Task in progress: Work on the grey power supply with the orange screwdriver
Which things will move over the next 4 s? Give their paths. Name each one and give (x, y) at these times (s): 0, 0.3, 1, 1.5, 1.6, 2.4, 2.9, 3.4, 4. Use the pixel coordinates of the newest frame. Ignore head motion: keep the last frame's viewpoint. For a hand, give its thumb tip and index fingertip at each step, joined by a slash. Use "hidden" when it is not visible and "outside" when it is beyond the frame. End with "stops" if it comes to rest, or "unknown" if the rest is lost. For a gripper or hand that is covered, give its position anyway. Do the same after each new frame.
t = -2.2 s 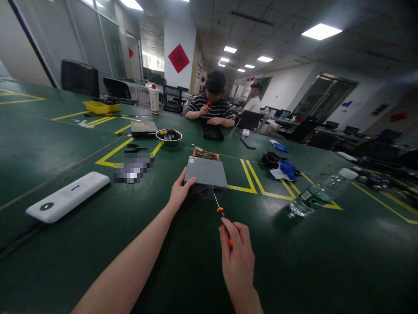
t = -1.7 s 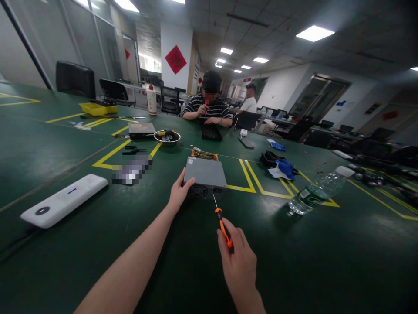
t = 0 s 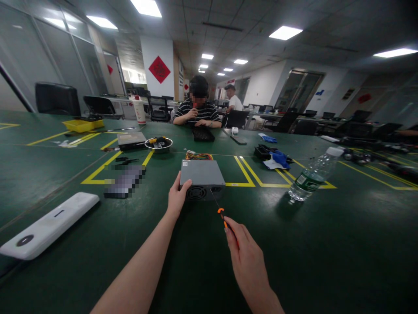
orange and black screwdriver: (223, 217) (224, 217) (235, 216) (241, 214) (240, 214) (240, 214) (238, 216) stops
right hand: (229, 232)/(224, 219) (227, 232)/(226, 216) (244, 229)/(241, 219) (249, 228)/(245, 215) (248, 227)/(246, 215) (246, 229)/(249, 222) (243, 228)/(242, 228) (237, 230)/(242, 225) (241, 223)/(241, 233)

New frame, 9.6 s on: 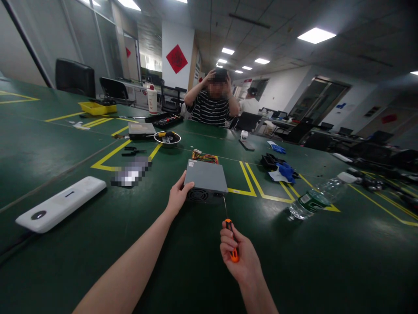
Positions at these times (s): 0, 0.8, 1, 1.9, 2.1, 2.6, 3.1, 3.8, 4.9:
orange and black screwdriver: (229, 227) (230, 227) (230, 227) (228, 227) (228, 227) (228, 226) (230, 226) (221, 227) (223, 224)
right hand: (230, 225)/(226, 223) (231, 226)/(226, 222) (231, 225)/(226, 222) (229, 226)/(225, 224) (229, 226)/(225, 223) (229, 225)/(227, 223) (231, 225)/(228, 223) (223, 222)/(216, 227) (222, 225)/(221, 225)

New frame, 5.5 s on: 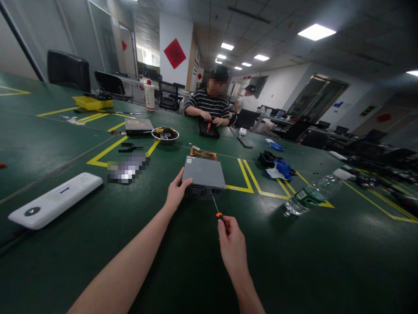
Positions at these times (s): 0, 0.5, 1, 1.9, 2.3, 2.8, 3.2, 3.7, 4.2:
right hand: (221, 220)/(219, 220) (214, 227)/(216, 222) unknown

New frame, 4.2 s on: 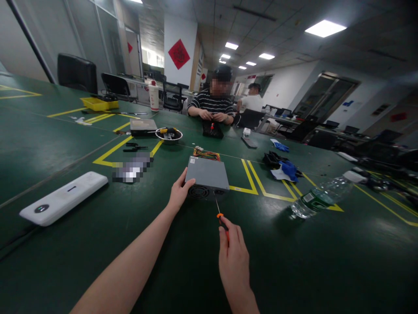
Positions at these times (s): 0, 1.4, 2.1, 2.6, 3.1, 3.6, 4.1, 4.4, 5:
orange and black screwdriver: (221, 222) (221, 222) (223, 221) (222, 221) (223, 220) (242, 213) (239, 222) stops
right hand: (222, 230)/(220, 219) (222, 230)/(221, 218) (225, 227)/(221, 218) (217, 218)/(218, 224) (220, 218)/(217, 223) (240, 216)/(236, 216) (237, 222)/(239, 230) (237, 221)/(237, 228) (238, 227)/(239, 216)

